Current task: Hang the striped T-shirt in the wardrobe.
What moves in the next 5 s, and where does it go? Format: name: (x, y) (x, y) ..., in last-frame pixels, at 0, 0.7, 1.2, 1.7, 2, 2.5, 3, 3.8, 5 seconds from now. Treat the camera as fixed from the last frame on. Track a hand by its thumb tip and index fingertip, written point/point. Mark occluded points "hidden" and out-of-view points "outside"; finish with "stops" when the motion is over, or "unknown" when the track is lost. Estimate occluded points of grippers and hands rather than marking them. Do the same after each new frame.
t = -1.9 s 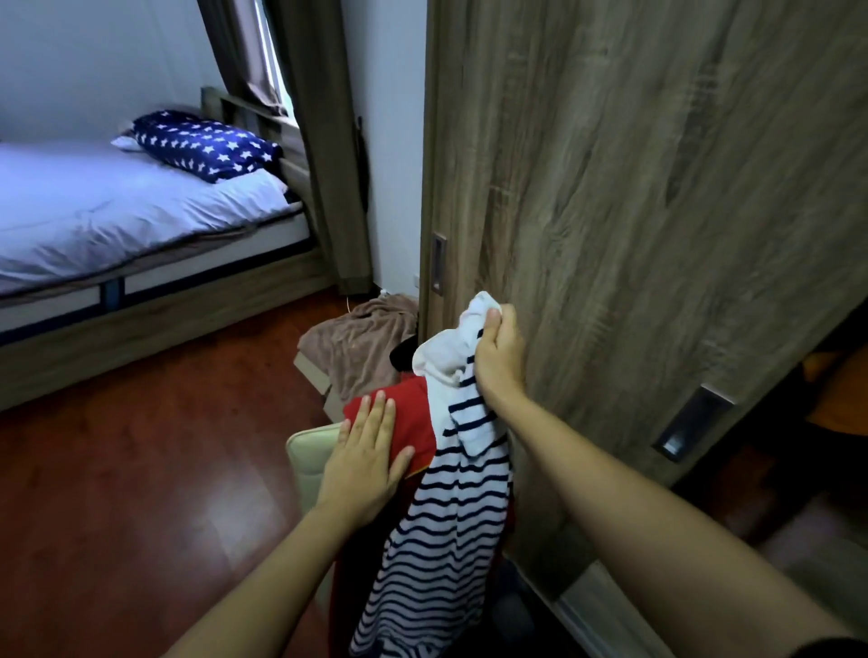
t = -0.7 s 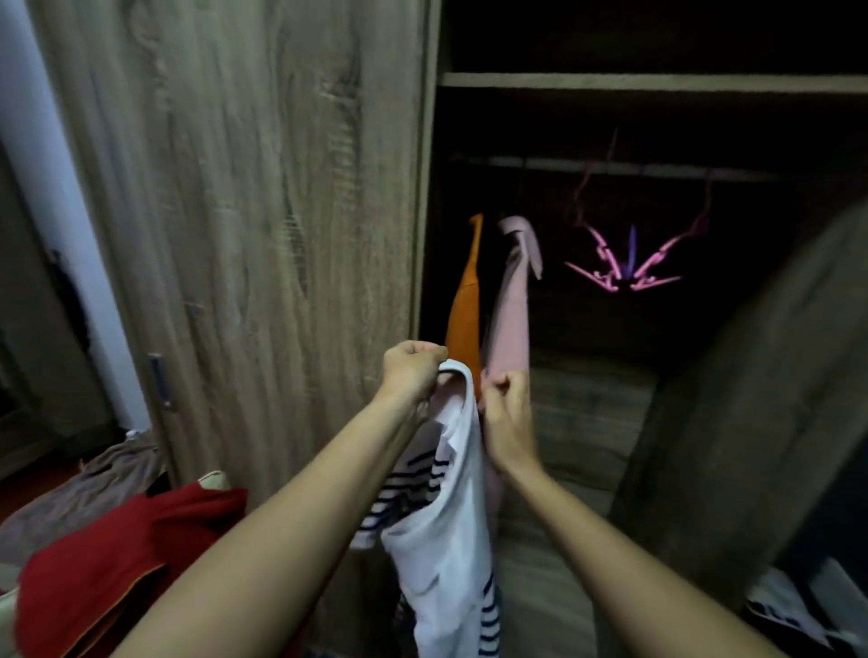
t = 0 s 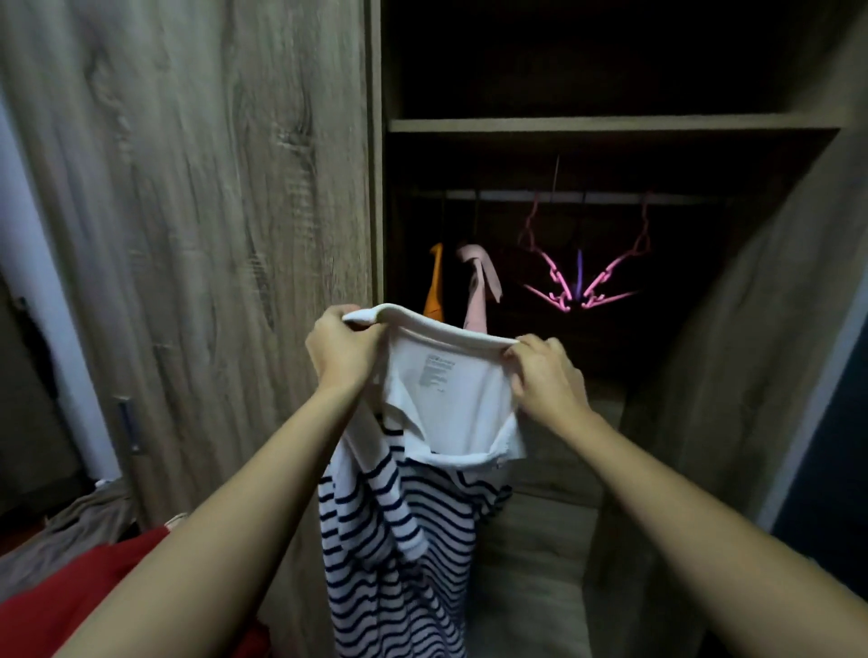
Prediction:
white and navy striped shirt: (414, 482) (451, 456) (519, 428) (622, 398) (645, 366) (622, 392) (590, 441) (579, 453) (652, 478)
pink plastic hanger: (545, 269) (545, 269) (545, 269) (545, 269) (545, 268) (533, 282) (484, 348) (516, 342) (665, 338)
left hand: (376, 320)/(367, 313) (363, 304)/(375, 300) (452, 287)/(458, 297) (533, 253)/(541, 266) (556, 250)/(547, 264) (537, 271)/(539, 270) (463, 352)/(459, 343) (486, 339)/(483, 319) (477, 395)/(482, 390)
right hand: (519, 370)/(505, 358) (559, 327)/(538, 331) (622, 310)/(592, 307) (632, 283)/(602, 279) (661, 279)/(633, 281) (650, 300)/(624, 297) (631, 324)/(605, 303) (559, 298)/(579, 297) (735, 314)/(778, 334)

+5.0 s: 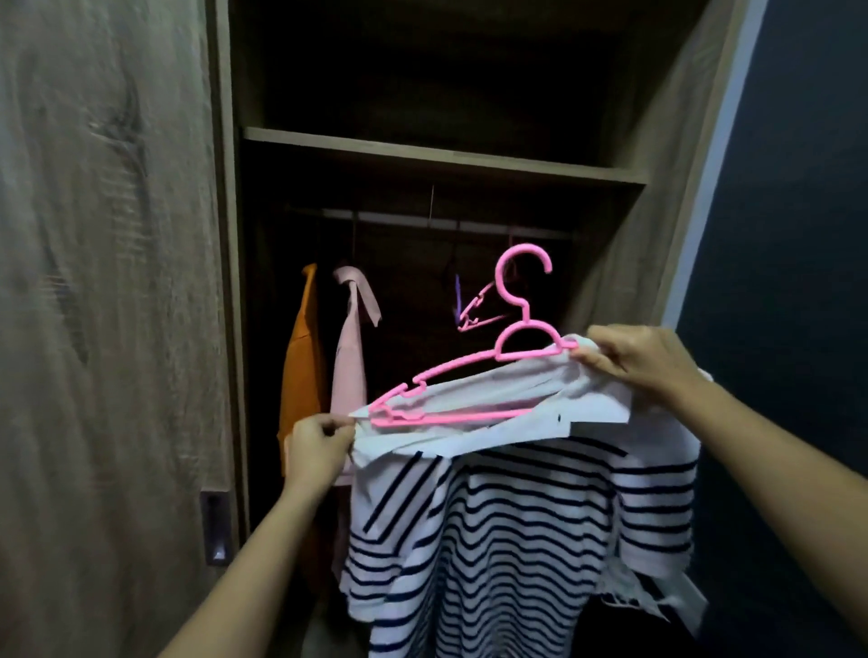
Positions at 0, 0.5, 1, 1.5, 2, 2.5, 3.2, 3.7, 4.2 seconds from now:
white and navy striped shirt: (515, 502) (463, 517) (407, 495) (398, 505) (398, 491) (396, 557) (441, 430) (414, 374) (405, 369)
pink plastic hanger: (522, 364) (463, 359) (411, 340) (422, 319) (435, 329) (470, 338) (437, 315) (408, 266) (408, 257)
light pink collared shirt: (350, 366) (350, 366) (350, 366) (350, 366) (350, 366) (350, 366) (352, 398) (349, 359) (363, 333)
left hand: (348, 431)/(354, 425) (424, 433)/(423, 420) (315, 350)/(308, 356) (296, 356)/(290, 362) (324, 366)/(293, 387) (378, 357)/(349, 402) (364, 309)/(346, 309) (322, 306)/(322, 307) (356, 305)/(358, 301)
right hand: (574, 341)/(608, 358) (505, 349)/(536, 371) (505, 343)/(502, 357) (512, 321)/(509, 329) (427, 349)/(431, 343) (408, 359)/(423, 363) (439, 341)/(437, 318) (403, 283)/(409, 282) (399, 274)/(401, 278)

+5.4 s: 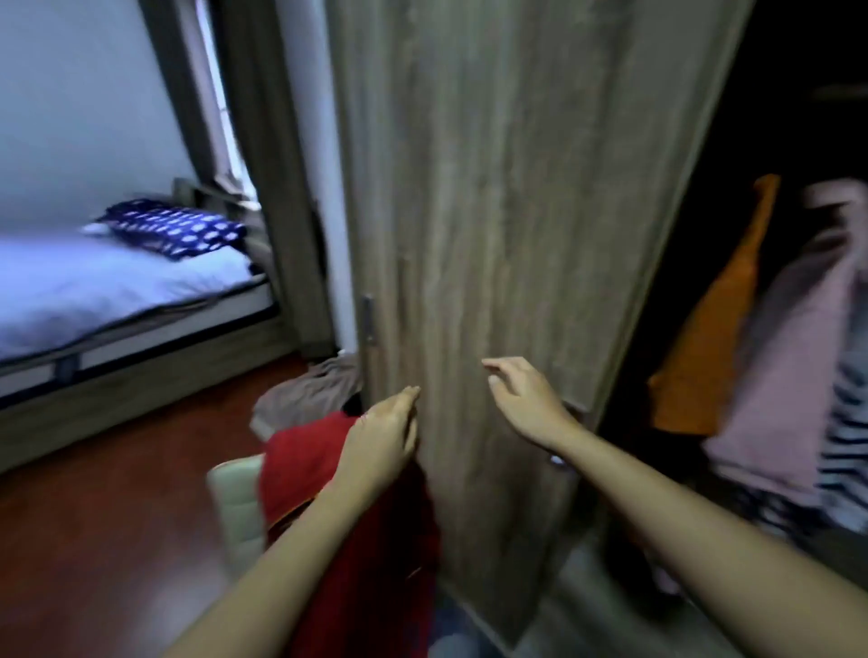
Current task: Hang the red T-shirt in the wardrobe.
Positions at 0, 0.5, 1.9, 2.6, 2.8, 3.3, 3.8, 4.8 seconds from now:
red polo shirt with yellow trim: (359, 543) (315, 532) (463, 492) (701, 568) (650, 585) (636, 575) (693, 599) outside
left hand: (412, 424)/(413, 407) (272, 475)/(258, 441) (493, 358)/(454, 357) (506, 349)/(522, 330) (538, 352)/(552, 337) (540, 356)/(571, 355) (581, 359)/(636, 360) outside
right hand: (491, 379)/(482, 365) (359, 456)/(376, 427) (543, 316)/(548, 307) outside (836, 490)/(787, 467) outside outside outside

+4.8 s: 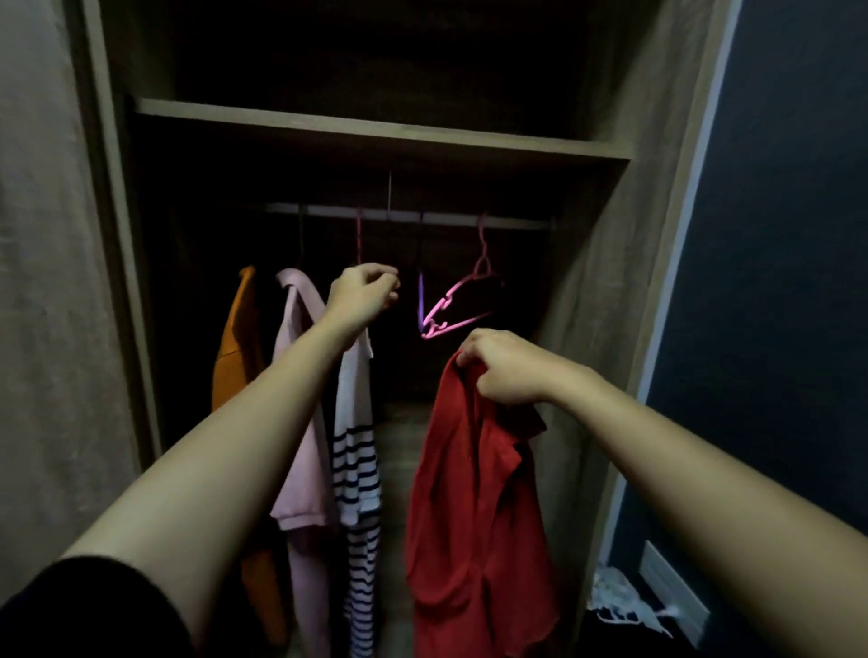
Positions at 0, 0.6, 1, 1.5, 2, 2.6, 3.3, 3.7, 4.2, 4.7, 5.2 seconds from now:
red polo shirt with yellow trim: (477, 516) (506, 458) (476, 475) (433, 541) (374, 562) (416, 569) (442, 611) (387, 623) (351, 597) (363, 574) (384, 574)
purple plastic hanger: (420, 298) (419, 290) (408, 298) (257, 398) (302, 469) (309, 344) (432, 426) (391, 412) (376, 387) (390, 351) (420, 332)
left hand: (394, 275)/(399, 277) (424, 268)/(425, 266) (408, 299)/(389, 291) (192, 423)/(210, 410) (226, 502)/(243, 500) (244, 473)/(229, 433) (258, 573)/(294, 515) (320, 470)/(307, 428) (260, 414)/(261, 418) (230, 392)/(237, 368) (198, 495)/(220, 443)
right hand: (487, 381)/(455, 372) (537, 352)/(502, 335) (507, 367)/(479, 343) (470, 408)/(442, 372) (391, 416)/(350, 369) (366, 324)/(392, 303) (481, 413)/(492, 389) (442, 418)/(456, 410) (454, 384)/(449, 382) (479, 355)/(471, 350) (503, 338)/(496, 336)

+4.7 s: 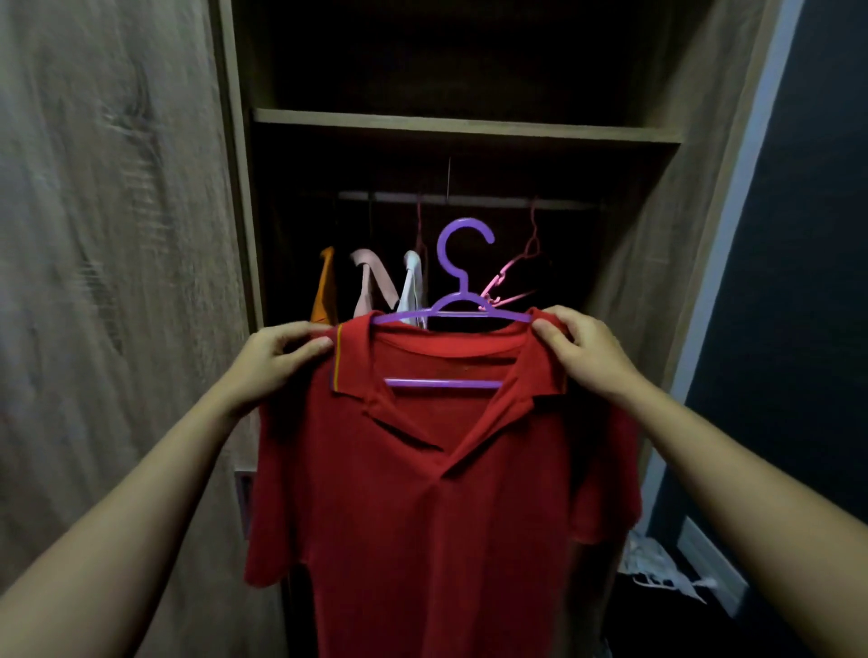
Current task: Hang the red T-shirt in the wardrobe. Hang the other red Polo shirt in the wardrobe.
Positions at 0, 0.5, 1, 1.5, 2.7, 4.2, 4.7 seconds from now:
red polo shirt with yellow trim: (441, 488) (460, 497) (448, 458) (467, 375) (522, 334) hidden hidden
purple plastic hanger: (458, 317) (481, 301) (462, 315) (454, 302) (476, 222) hidden hidden
pink plastic hanger: (515, 269) (515, 269) (515, 269) (515, 269) (546, 255) hidden hidden
left hand: (337, 346)/(342, 328) (314, 425)/(322, 390) (413, 344)/(383, 361) (448, 327)/(428, 341) (505, 249)/(481, 252) outside outside
right hand: (534, 321)/(526, 318) (556, 306)/(548, 306) (508, 308)/(504, 297) (476, 274)/(518, 259) (536, 282)/(552, 264) outside (84, 465)/(50, 476)

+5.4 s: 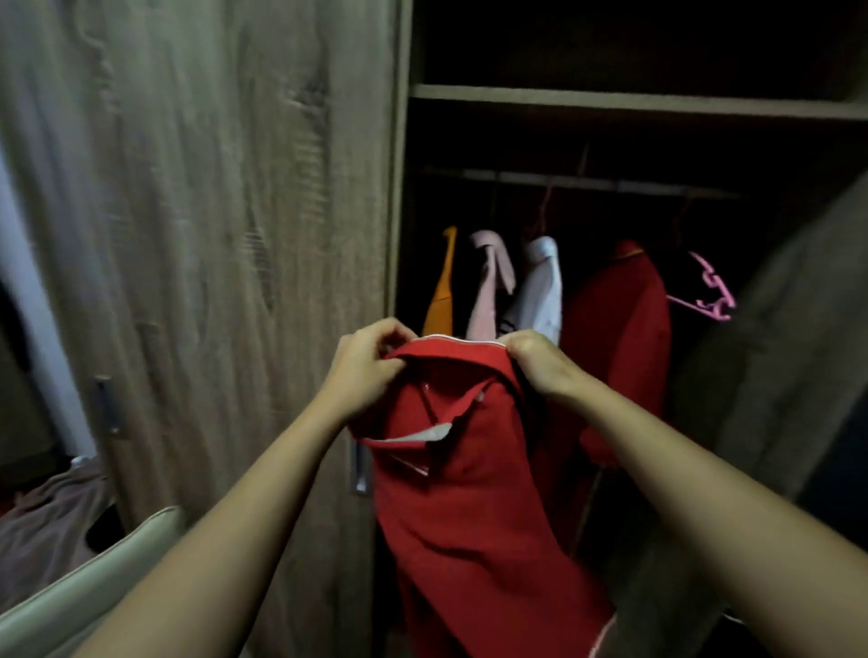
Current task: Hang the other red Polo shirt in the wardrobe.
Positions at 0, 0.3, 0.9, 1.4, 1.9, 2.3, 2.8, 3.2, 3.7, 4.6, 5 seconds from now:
red polo shirt with white trim: (475, 502) (490, 494) (543, 491) (582, 497) (670, 497) (762, 484) (780, 425) (756, 424) (717, 498) (644, 554) (699, 569)
pink plastic hanger: (698, 278) (698, 278) (698, 278) (698, 278) (698, 278) (698, 278) (698, 277) (725, 248) (663, 264) (598, 384) (584, 349)
left hand: (409, 362)/(427, 348) (463, 311)/(473, 300) (453, 317)/(472, 297) (486, 335)/(508, 337) (604, 294)/(610, 325) (717, 259)/(715, 277) (716, 267)/(708, 277) (741, 249)/(748, 241) (631, 267)/(638, 273) (531, 380)/(534, 397) (508, 374)/(510, 354)
right hand: (497, 337)/(485, 363) (568, 391)/(560, 350) (641, 372)/(612, 364) (697, 402)/(654, 390) (767, 352)/(711, 349) (795, 354)/(749, 348) (823, 333)/(773, 328) (795, 334)/(755, 332) (775, 361)/(749, 347) (628, 361)/(607, 320) (654, 333)/(689, 334)

